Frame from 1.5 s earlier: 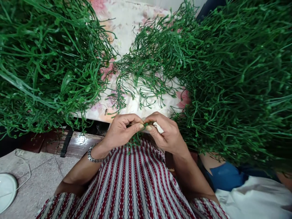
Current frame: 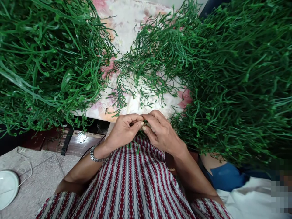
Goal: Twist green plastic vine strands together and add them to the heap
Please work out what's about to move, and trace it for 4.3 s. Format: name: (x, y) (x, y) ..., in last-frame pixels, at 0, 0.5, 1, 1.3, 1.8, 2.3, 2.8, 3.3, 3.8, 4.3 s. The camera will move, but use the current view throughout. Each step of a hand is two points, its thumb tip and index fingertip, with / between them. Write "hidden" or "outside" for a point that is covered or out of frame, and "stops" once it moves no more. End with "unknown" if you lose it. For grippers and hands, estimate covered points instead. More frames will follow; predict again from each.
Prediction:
green plastic vine strand: (141, 130) (142, 128) (142, 144) (137, 132) (138, 128) (142, 124) (142, 128) (141, 129) (142, 132) (129, 141)
left hand: (142, 122)/(144, 127) (141, 125)/(144, 128) (143, 139)/(141, 148) (142, 123)/(143, 126) (140, 121)/(142, 116) (137, 123)/(139, 125) (140, 126)/(140, 128) (141, 124)/(140, 127) (142, 131)/(138, 135) (137, 128)/(134, 131)
right hand: (144, 126)/(140, 118) (147, 126)/(144, 123) (147, 143)/(152, 146) (152, 132)/(148, 131) (142, 127)/(140, 123) (144, 125)/(142, 121) (143, 127)/(143, 128) (142, 128)/(141, 124) (144, 132)/(148, 138) (159, 134)/(161, 141)

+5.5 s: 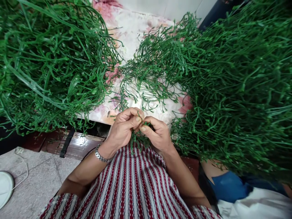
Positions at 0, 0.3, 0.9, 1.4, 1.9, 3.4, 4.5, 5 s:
green plastic vine strand: (138, 129) (137, 130) (134, 125) (137, 125) (145, 126) (139, 135) (133, 150) (122, 140)
small bunch of green vine pieces: (147, 125) (147, 126) (171, 128) (149, 127) (159, 120) (154, 132) (149, 145) (164, 132)
left hand: (143, 117)/(141, 119) (142, 115)/(139, 119) (136, 107)/(131, 111) (143, 107)/(140, 110) (144, 124)/(146, 120) (145, 135)/(133, 138) (140, 150)/(135, 153) (134, 136)/(127, 139)
right hand: (140, 127)/(140, 128) (142, 129)/(139, 130) (179, 121)/(167, 125) (142, 125)/(141, 125) (150, 120)/(150, 121) (144, 138)/(145, 137) (144, 149)/(145, 151) (155, 136)/(154, 138)

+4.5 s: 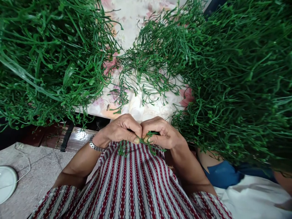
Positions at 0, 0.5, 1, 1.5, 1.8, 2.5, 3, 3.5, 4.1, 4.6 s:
green plastic vine strand: (135, 142) (124, 132) (137, 121) (131, 137) (131, 131) (131, 135) (135, 117) (137, 116) (135, 123) (133, 130)
small bunch of green vine pieces: (151, 137) (167, 124) (151, 114) (150, 132) (150, 122) (153, 125) (161, 117) (147, 117) (147, 123) (145, 130)
left hand: (143, 142)/(137, 146) (136, 129)/(129, 132) (143, 113)/(132, 121) (142, 136)/(135, 138) (142, 125)/(136, 128) (144, 130)/(138, 132) (139, 115)/(140, 118) (140, 115)/(139, 110) (142, 123)/(128, 124) (136, 134)/(124, 131)
right hand: (147, 141)/(147, 143) (158, 128)/(157, 131) (148, 117)/(144, 109) (144, 135)/(151, 139) (144, 127)/(145, 132) (149, 128)/(150, 135) (158, 113)/(155, 122) (138, 120)/(139, 111) (138, 125)/(139, 123) (137, 135)/(142, 139)

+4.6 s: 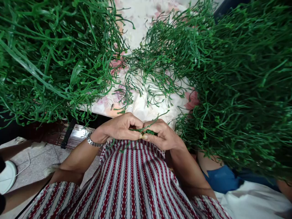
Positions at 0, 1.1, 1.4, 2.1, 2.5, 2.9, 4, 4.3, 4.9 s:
green plastic vine strand: (138, 131) (137, 132) (139, 133) (138, 139) (137, 139) (134, 132) (137, 126) (138, 125) (133, 130)
small bunch of green vine pieces: (150, 132) (151, 131) (155, 133) (155, 141) (154, 139) (154, 128) (149, 126) (148, 128) (159, 131)
left hand: (141, 136)/(129, 132) (148, 131)/(134, 137) (149, 135)/(135, 144) (148, 149)/(130, 151) (144, 145)/(129, 151) (143, 138)/(131, 143) (144, 125)/(131, 132) (144, 126)/(130, 131) (141, 130)/(134, 140)
right hand: (142, 137)/(147, 141) (140, 136)/(150, 137) (145, 141)/(153, 141) (147, 150)/(150, 150) (146, 147)/(150, 147) (148, 134)/(147, 136) (142, 128)/(144, 126) (144, 126)/(144, 127) (154, 134)/(150, 136)

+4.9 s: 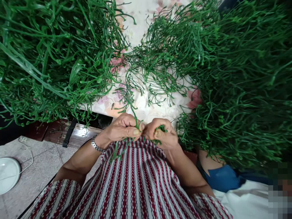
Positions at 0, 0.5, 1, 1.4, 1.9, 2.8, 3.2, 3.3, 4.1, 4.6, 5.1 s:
green plastic vine strand: (133, 130) (135, 120) (133, 125) (135, 125) (135, 125) (143, 113) (148, 115) (148, 116) (139, 103) (144, 120) (148, 121)
small bunch of green vine pieces: (161, 131) (153, 119) (153, 122) (153, 121) (157, 122) (152, 119) (158, 120) (157, 120) (168, 141) hidden hidden
left hand: (142, 131)/(135, 141) (146, 114)/(146, 115) (143, 112)/(145, 117) (144, 115)/(145, 118) (144, 106)/(144, 116) (149, 106)/(150, 111) (152, 106)/(152, 113) (152, 107)/(151, 114) (146, 104)/(142, 111) (152, 112)/(149, 109) (152, 114)/(152, 113)
right hand: (155, 135)/(151, 136) (141, 121)/(143, 119) (143, 123)/(144, 124) (145, 119)/(144, 115) (148, 121)/(146, 120) (145, 117)/(144, 117) (151, 116)/(149, 118) (151, 117)/(149, 119) (166, 147)/(160, 146) (287, 115)/outside unknown

